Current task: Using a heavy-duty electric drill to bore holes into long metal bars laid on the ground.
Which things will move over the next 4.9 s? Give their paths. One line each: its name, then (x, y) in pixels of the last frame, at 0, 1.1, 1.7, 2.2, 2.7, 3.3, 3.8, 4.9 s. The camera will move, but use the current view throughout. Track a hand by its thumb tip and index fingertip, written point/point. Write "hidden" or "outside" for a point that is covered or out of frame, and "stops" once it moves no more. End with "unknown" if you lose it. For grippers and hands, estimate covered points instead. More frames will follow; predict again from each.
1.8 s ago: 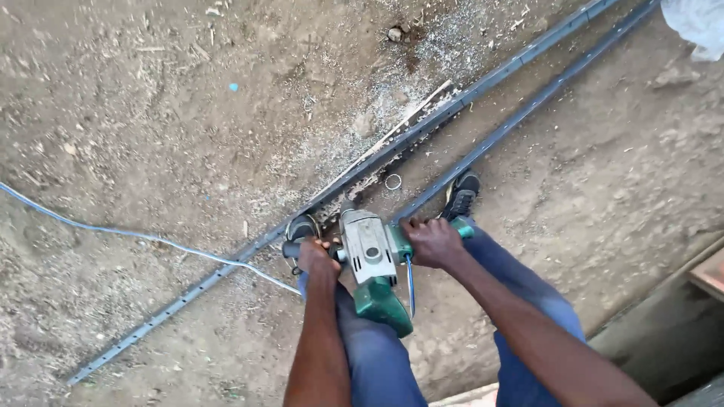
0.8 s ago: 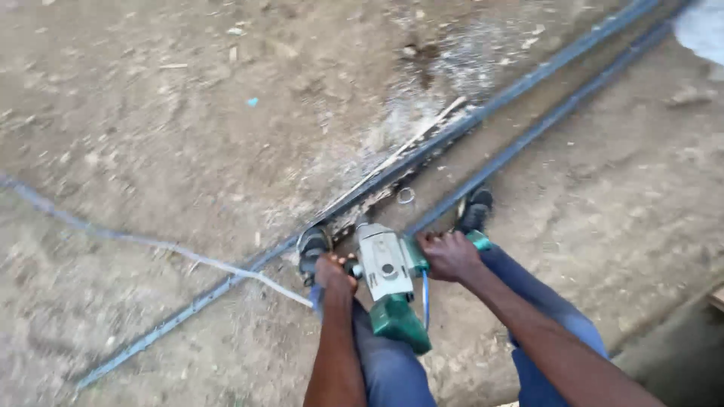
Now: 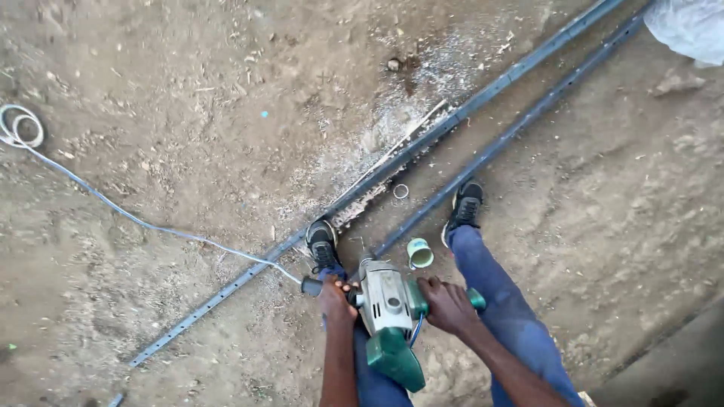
green and silver electric drill: (387, 312) (406, 246) (404, 247) (406, 250) (404, 247) (401, 243) (397, 234) (399, 243)
left hand: (335, 276)/(336, 281) (355, 213)/(355, 220) (351, 218)/(351, 222) (352, 220)/(353, 224) (352, 218)/(355, 224) (345, 227)/(353, 229) (348, 232)/(355, 226) (351, 234)/(350, 235)
right hand: (432, 308)/(420, 283) (446, 248)/(429, 219) (443, 249)/(427, 221) (445, 247)/(429, 222) (443, 248)/(427, 221) (445, 234)/(426, 208) (445, 233)/(427, 208) (444, 240)/(431, 210)

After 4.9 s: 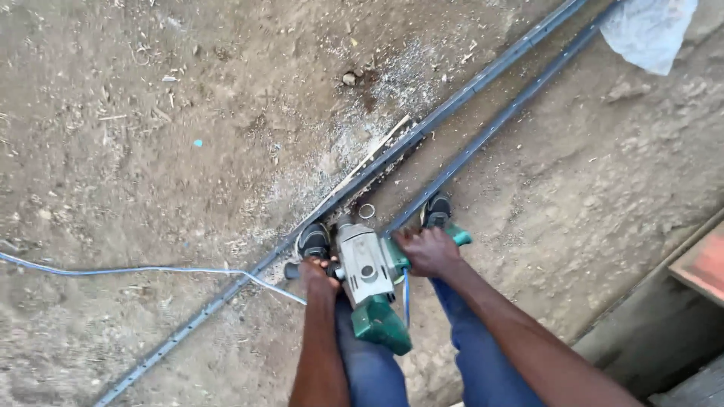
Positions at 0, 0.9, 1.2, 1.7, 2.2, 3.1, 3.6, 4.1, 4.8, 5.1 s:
left hand: (313, 266)/(312, 269) (313, 257)/(317, 266) (313, 262)/(309, 267) (309, 268)/(310, 270) (308, 257)/(311, 265) (313, 254)/(312, 264) (309, 256)/(313, 251) (302, 280)/(306, 260) (317, 261)/(318, 264) (312, 261)/(313, 266)

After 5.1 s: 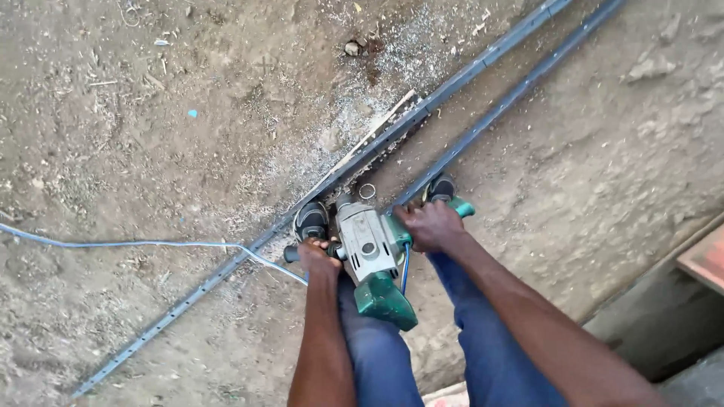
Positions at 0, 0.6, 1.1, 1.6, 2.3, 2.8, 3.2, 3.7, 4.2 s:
green and silver electric drill: (368, 252) (369, 256) (363, 253) (368, 247) (395, 300) (421, 301) (420, 256) (401, 246) (398, 248)
left hand: (313, 243)/(314, 249) (310, 239)/(313, 247) (308, 245)/(308, 248) (319, 243)/(317, 250) (332, 265)/(333, 279) (354, 267)/(350, 281) (358, 227)/(360, 236) (341, 212)/(340, 222) (336, 214)/(336, 218)
right hand: (419, 249)/(399, 217) (420, 246)/(405, 219) (417, 243)/(398, 216) (419, 244)/(402, 212) (442, 288)/(429, 257) (477, 289)/(452, 255) (465, 260)/(446, 232) (448, 248)/(431, 218) (446, 249)/(428, 219)

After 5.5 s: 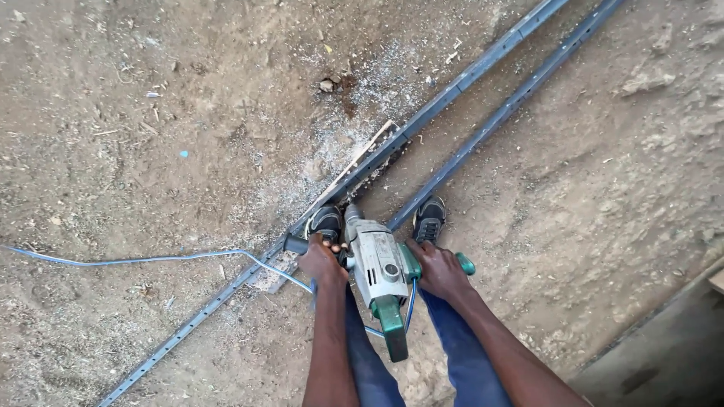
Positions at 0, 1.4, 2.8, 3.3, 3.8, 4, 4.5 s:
right hand: (430, 273)/(407, 241) (425, 264)/(409, 225) (427, 257)/(410, 227) (428, 258)/(408, 225) stops

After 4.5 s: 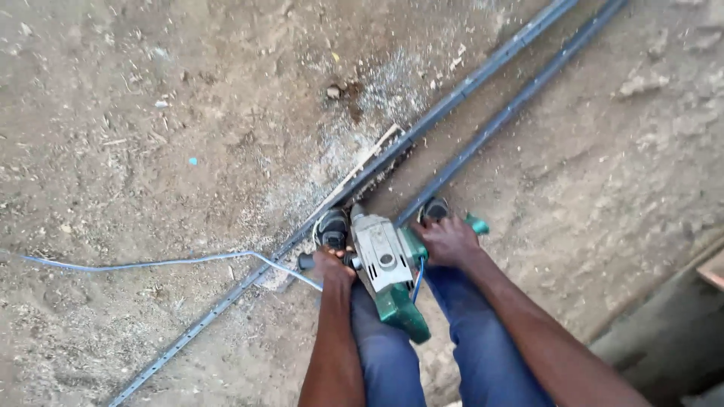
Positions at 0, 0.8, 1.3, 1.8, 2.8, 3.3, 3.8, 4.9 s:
green and silver electric drill: (382, 262) (383, 264) (386, 271) (387, 265) (384, 262) (387, 267) (383, 265) (395, 254)
left hand: (326, 254)/(330, 261) (324, 254)/(329, 259) (328, 252)/(334, 255) (321, 250)/(326, 253) (327, 259)/(329, 264) (324, 251)/(326, 258) (325, 255)/(328, 258) (341, 242)/(341, 240)

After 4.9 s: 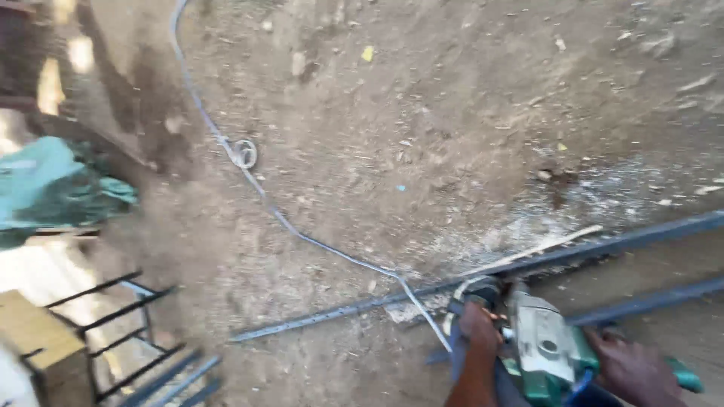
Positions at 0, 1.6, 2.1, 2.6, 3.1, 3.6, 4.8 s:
green and silver electric drill: (544, 350) (537, 359) (528, 347) (531, 346) (531, 351) (521, 353) (520, 350)
left hand: (486, 308)/(486, 306) (472, 300)/(476, 307) (468, 308)/(473, 313) (485, 304)/(493, 303) (472, 303)/(475, 308) (470, 308)/(479, 313) (467, 300)/(469, 300)
right hand: (591, 368)/(582, 325) (602, 378)/(582, 330) (600, 381)/(582, 327) (600, 370)/(583, 328) (599, 376)/(583, 332) (599, 364)/(580, 319) (580, 377)/(574, 330)

